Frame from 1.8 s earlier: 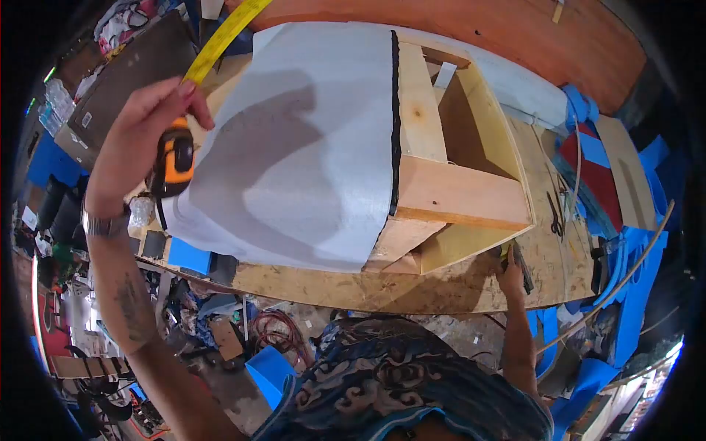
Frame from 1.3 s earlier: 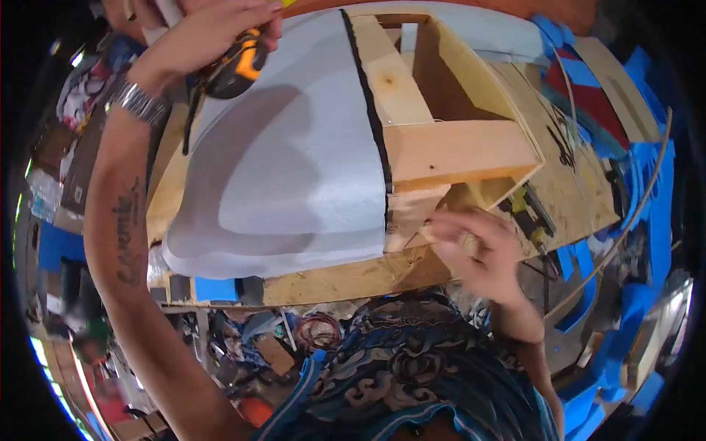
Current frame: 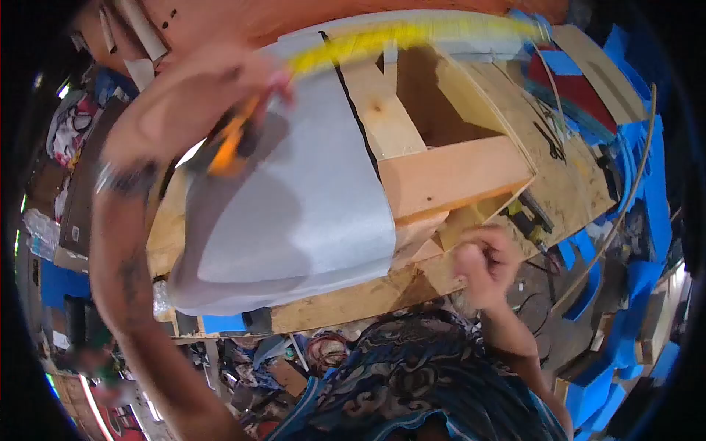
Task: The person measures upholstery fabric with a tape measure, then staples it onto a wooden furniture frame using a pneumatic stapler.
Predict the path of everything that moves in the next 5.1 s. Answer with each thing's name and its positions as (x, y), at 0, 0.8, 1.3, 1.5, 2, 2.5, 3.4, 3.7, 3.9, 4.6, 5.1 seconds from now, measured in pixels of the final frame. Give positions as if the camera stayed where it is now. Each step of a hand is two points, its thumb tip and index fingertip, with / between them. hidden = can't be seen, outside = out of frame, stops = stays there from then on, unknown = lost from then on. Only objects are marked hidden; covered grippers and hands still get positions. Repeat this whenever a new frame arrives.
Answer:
orange and black tape measure: (228, 146) (273, 280) (282, 294) (282, 295) (362, 280) (369, 284) (364, 288) (234, 249) (242, 178) (259, 167) (257, 165)
yellow-green pneumatic stapler: (528, 222) (523, 204) (522, 211) (549, 190) (647, 67) (477, 101) (445, 109) outside outside (366, 21) (369, 22)
left hand: (278, 81)/(271, 110) (348, 210)/(328, 225) (333, 220)/(303, 222) (328, 222)/(302, 221) (308, 289)/(295, 292) (316, 286)/(301, 288) (316, 294)/(300, 291) (268, 210)/(251, 201) (288, 142)/(274, 138) (307, 112)/(299, 112) (308, 109)/(299, 111)
right hand: (462, 248)/(461, 241) (516, 231)/(525, 204) (516, 226)/(528, 201) (542, 213)/(548, 202) (653, 99)/(643, 85) (518, 174)/(508, 138) (504, 164)/(488, 142) (474, 4)/(487, 11) outside (386, 25)/(397, 24) (388, 30)/(403, 30)

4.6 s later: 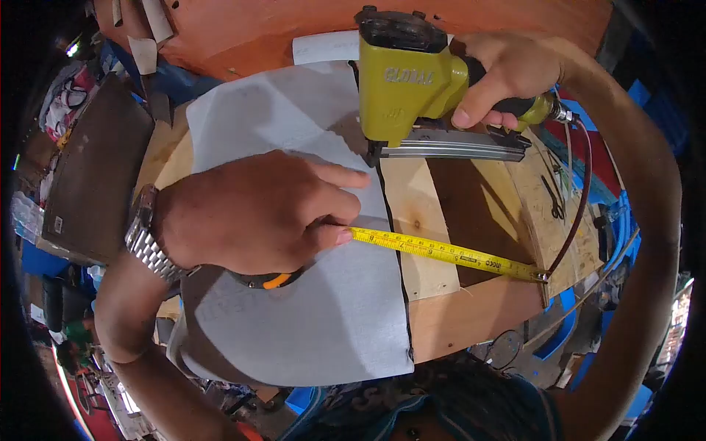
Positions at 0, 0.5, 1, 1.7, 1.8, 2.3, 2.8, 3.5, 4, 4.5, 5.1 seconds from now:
orange and black tape measure: (268, 279) (266, 277) (360, 418) (496, 290) (498, 287) (493, 283) (493, 283) (493, 283) (493, 283) (557, 273) (323, 114)
yellow-green pneumatic stapler: (425, 90) (425, 90) (561, 155) (529, 254) stops
wooden furniture frame with grey fabric: (375, 215) (375, 215) (375, 215) (375, 215) (375, 215) (345, 234) (352, 166) (343, 226) (290, 222) (359, 217) (359, 217)
left hand: (335, 239)/(323, 229) (337, 237)/(323, 226) (346, 440)/(347, 432) (504, 271)/(495, 271) (507, 271)/(495, 268) (221, 361)/(206, 352) (212, 271)/(218, 255) (191, 302)/(195, 286) (150, 348)/(139, 327) (609, 320)/(599, 275) (388, 66)/(356, 78)
right hand: (460, 126)/(470, 120) (459, 132)/(473, 130) (570, 197)/(570, 170) (545, 282)/(555, 270) (542, 290)/(553, 278) (498, 301)/(493, 259) (483, 128)/(480, 122) (499, 174)/(478, 165) (496, 290)/(511, 266) (566, 301)/(605, 276) (530, 282)/(547, 261)

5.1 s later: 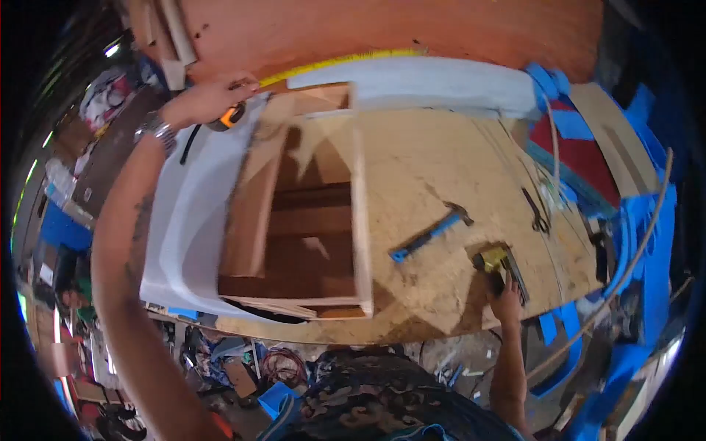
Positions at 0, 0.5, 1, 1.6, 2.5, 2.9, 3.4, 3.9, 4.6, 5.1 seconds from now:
orange and black tape measure: (226, 117) (209, 109) (226, 102) (228, 110) (232, 134) (234, 134) (235, 136) (233, 135) (231, 133) (189, 133)
yellow-green pneumatic stapler: (499, 268) (492, 267) (523, 220) (500, 188) outside (299, 51) (296, 56) (294, 58) (296, 56) (376, 17)
left hand: (247, 85)/(244, 95) (231, 90)/(222, 101) (247, 88)/(235, 100) (242, 90)/(235, 96) (241, 104)/(243, 105) (244, 103)/(246, 105) (246, 105)/(250, 104) (246, 102)/(246, 106) (247, 101)/(242, 104) (204, 102)/(205, 104)
right hand: (489, 293)/(511, 271) (484, 287)/(502, 265) (504, 242)/(511, 225) (483, 206)/(492, 189) outside (290, 55)/(299, 49) (289, 61)/(299, 55) (289, 62)/(298, 57) (296, 62)/(305, 57) (344, 18)/(354, 18)

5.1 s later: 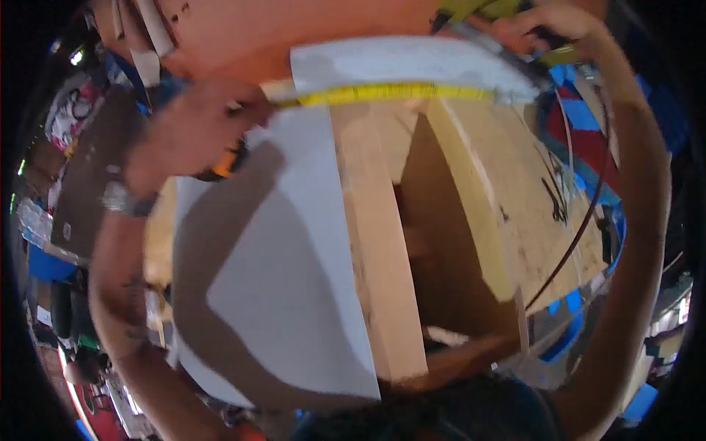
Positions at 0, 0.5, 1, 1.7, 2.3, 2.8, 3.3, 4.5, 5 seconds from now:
orange and black tape measure: (223, 163) (253, 421) (254, 420) (277, 432) (198, 377) (195, 375) (196, 376) (495, 287) (474, 312)
yellow-green pneumatic stapler: (502, 24) (608, 157) (621, 203) (624, 242) (506, 388) (446, 401) (450, 380) (546, 273) (601, 249)
left hand: (266, 111)/(261, 113) (309, 403)/(295, 401) (304, 402)/(285, 405) (313, 415)/(293, 409) (212, 371)/(223, 330) (207, 362)/(223, 321) (207, 363)/(222, 322) (486, 291)/(484, 290) outside
right hand: (500, 25)/(510, 31) (622, 192)/(616, 152) (630, 244)/(630, 212) (625, 297)/(632, 269) (516, 428)/(512, 382) (470, 439)/(467, 405) (483, 423)/(480, 380) (547, 292)/(551, 273) (598, 268)/(600, 260)

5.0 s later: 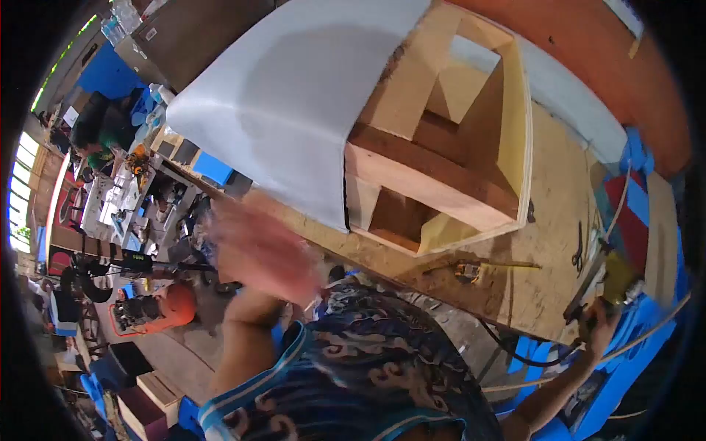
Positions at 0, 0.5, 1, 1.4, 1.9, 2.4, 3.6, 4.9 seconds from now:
yellow-green pneumatic stapler: (609, 284) (577, 81) (463, 68) (451, 53) (430, 59) (503, 19) outside hidden
wooden furniture frame with grey fabric: (364, 127) (382, 117) (392, 119) (391, 118) (392, 122) (408, 121) stops
left hand: (336, 274)/(331, 245) (180, 102)/(197, 86) (179, 104)/(199, 89) (177, 110)/(197, 93) (179, 112)/(199, 94) (133, 74)/(143, 55) (378, 52)/(393, 23) unknown
right hand: (598, 302)/(603, 297) (594, 171)/(577, 111) (455, 129)/(479, 111) (439, 103)/(462, 85) (425, 128)/(446, 96) (520, 61)/(526, 45) (468, 8)/(492, 22) unknown

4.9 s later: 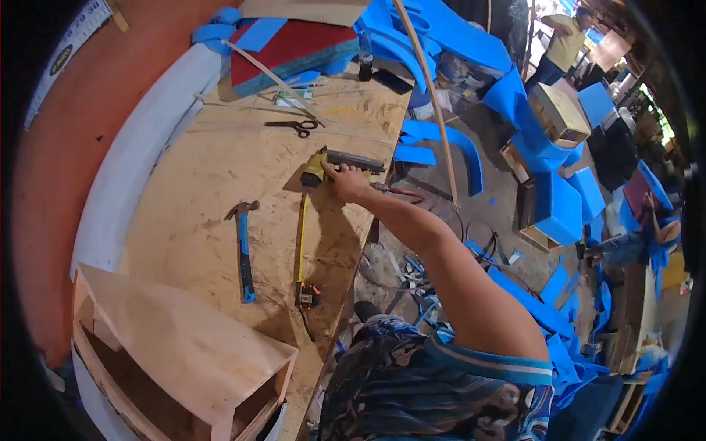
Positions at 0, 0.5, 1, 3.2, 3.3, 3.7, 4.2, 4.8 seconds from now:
orange and black tape measure: (307, 295) (307, 295) hidden (306, 309) (316, 334) (336, 346) outside (89, 394)
wooden furniture frame with grey fabric: (171, 358) (171, 358) hidden (184, 409) stops

